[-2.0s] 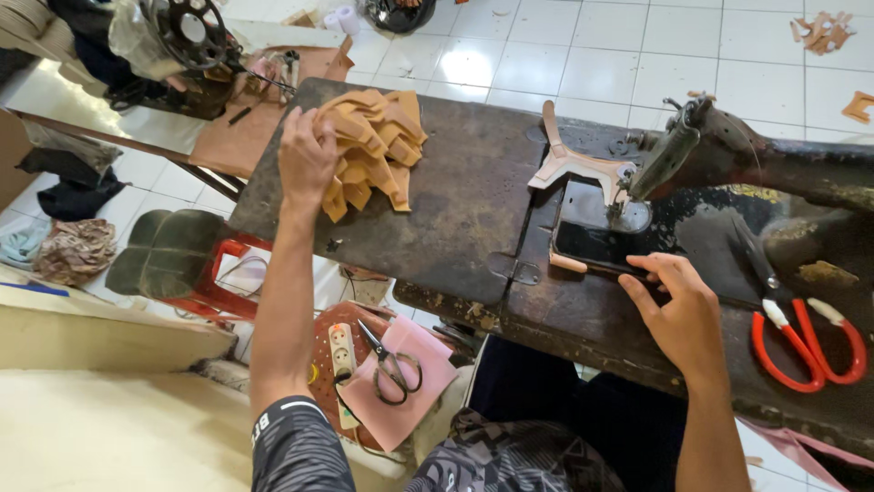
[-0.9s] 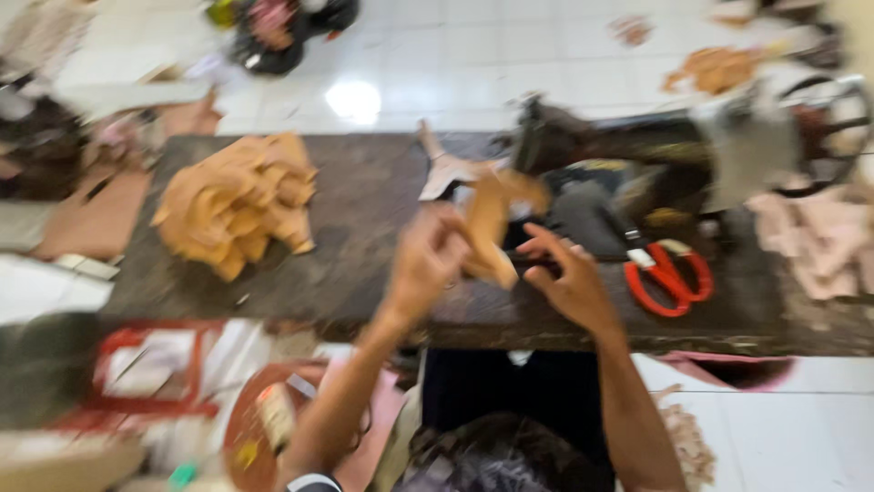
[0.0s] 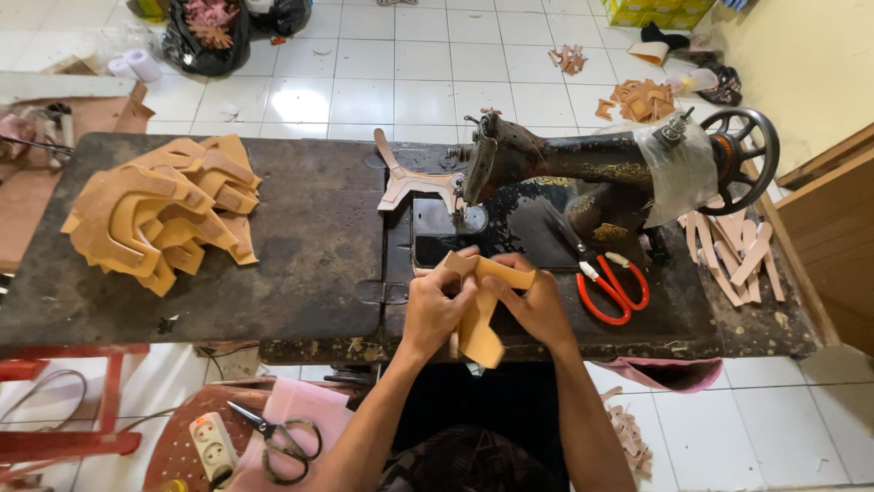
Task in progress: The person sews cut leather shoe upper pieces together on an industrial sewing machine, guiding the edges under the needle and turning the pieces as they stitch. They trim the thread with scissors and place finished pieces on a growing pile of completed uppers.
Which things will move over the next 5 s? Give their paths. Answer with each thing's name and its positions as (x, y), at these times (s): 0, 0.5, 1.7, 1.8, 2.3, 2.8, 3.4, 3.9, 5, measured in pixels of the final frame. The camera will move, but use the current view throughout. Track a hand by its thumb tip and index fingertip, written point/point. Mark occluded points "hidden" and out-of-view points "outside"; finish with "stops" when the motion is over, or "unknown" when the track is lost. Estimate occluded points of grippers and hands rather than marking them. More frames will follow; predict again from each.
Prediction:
tan leather shoe upper piece with white lining: (481, 303) (497, 319) (471, 250) (477, 254) (470, 274) (457, 291) (463, 300) (482, 279) (476, 270)
left hand: (474, 275)/(474, 252) (475, 274)/(480, 282) (426, 266)/(433, 247) (439, 278)/(440, 250) (486, 285)/(479, 264) (461, 248)/(454, 261) (472, 255)/(466, 251) (460, 270)/(462, 256) (444, 267)/(445, 255)
right hand: (486, 281)/(488, 266) (492, 272)/(491, 271) (488, 266)/(490, 260) (491, 267)/(496, 257) (480, 281)/(479, 272) (476, 272)/(469, 265) (488, 281)/(474, 267) (495, 273)/(492, 270) (457, 247)/(459, 231)

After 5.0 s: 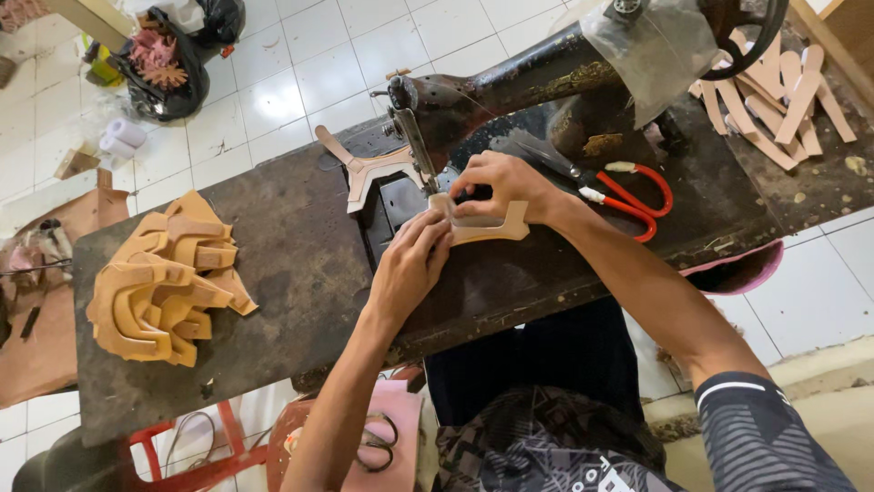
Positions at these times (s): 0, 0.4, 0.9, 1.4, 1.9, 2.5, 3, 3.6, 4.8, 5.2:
tan leather shoe upper piece with white lining: (481, 230) (480, 220) (482, 215) (481, 209) (473, 200) (474, 191) (474, 191) (474, 191) (442, 181) (431, 178)
pale pink Y-shaped stitched leather upper: (369, 165) (369, 165) (369, 165) (369, 165) (369, 165) (371, 121) (349, 129) (334, 124) (855, 198) (735, 358)
red-handled scissors: (604, 189) (604, 189) (604, 189) (604, 189) (604, 189) (598, 191) (526, 180) (533, 177) (600, 185) (600, 185)
left hand: (450, 237)/(446, 224) (445, 230)/(441, 221) (446, 226)/(441, 218) (442, 223)/(437, 216) (434, 218)/(432, 206) (415, 143)/(406, 124) (443, 118)/(415, 101) (419, 104)/(411, 91) (430, 222)/(413, 189) (418, 224)/(400, 194)
right hand: (457, 210)/(453, 192) (445, 144)/(446, 110) (448, 144)/(438, 121) (448, 136)/(433, 135) (455, 138)/(463, 157) (609, 201)/(614, 160) (518, 201)/(555, 176) (534, 185)/(559, 172) (816, 278)/(809, 272) (742, 363)/(734, 361)

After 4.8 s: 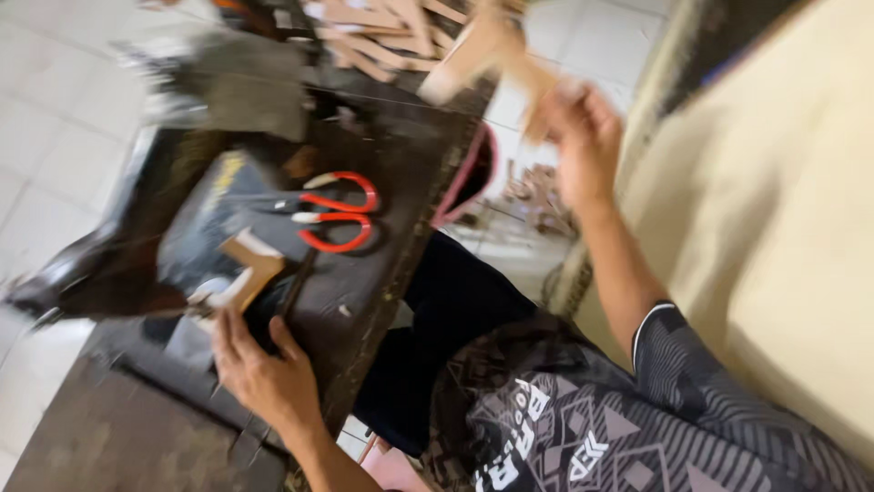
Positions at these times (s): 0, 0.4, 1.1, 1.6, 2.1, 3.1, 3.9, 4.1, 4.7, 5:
tan leather shoe upper piece with white lining: (246, 280) (234, 287) (215, 295) (264, 277) (257, 254) (256, 247) (274, 271) (276, 271) (276, 271) (281, 287)
pale pink Y-shaped stitched leather upper: (494, 57) (565, 200) hidden hidden hidden hidden hidden hidden hidden hidden
left hand: (271, 319)/(227, 310) (265, 329)/(222, 323) (293, 279)/(264, 267) (258, 314)/(244, 302) (258, 293)/(242, 276) (263, 267)/(251, 260) (311, 283)/(287, 264) (311, 284)/(287, 266) (304, 291)/(287, 279) (291, 308)/(277, 295)
right hand: (549, 112)/(543, 111) (580, 192)/(576, 195) (435, 288)/(436, 283) (300, 254)/(274, 217) (266, 290)/(246, 268) (255, 278)/(255, 259) (206, 257)/(199, 251) (217, 253)/(197, 248) (229, 256)/(223, 258) (224, 262)/(199, 261)

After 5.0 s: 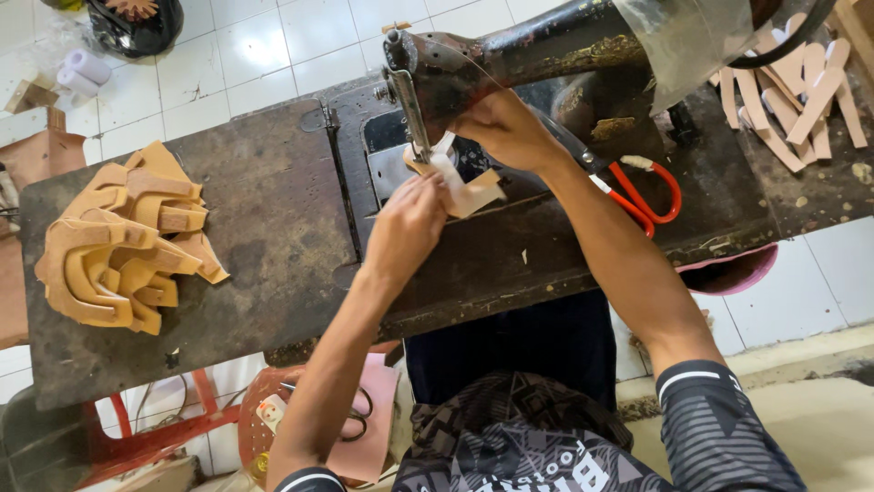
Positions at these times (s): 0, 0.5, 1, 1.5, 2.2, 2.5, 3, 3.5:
tan leather shoe upper piece with white lining: (453, 183) (447, 176) (441, 168) (440, 168) (439, 163) (440, 162) (445, 147) (459, 140)
left hand: (436, 202)/(439, 184) (426, 187)/(428, 174) (434, 197)/(434, 183) (443, 217)/(444, 199) (440, 207)/(444, 188) (431, 205)/(440, 182) (412, 189)/(424, 174) (408, 179)/(416, 170)
right hand: (442, 127)/(427, 108) (464, 185)/(478, 165) (471, 199)/(466, 191) (472, 205)/(472, 197) (474, 199)/(470, 191) (474, 197)/(468, 187) (468, 200)/(457, 189) (448, 213)/(430, 196)

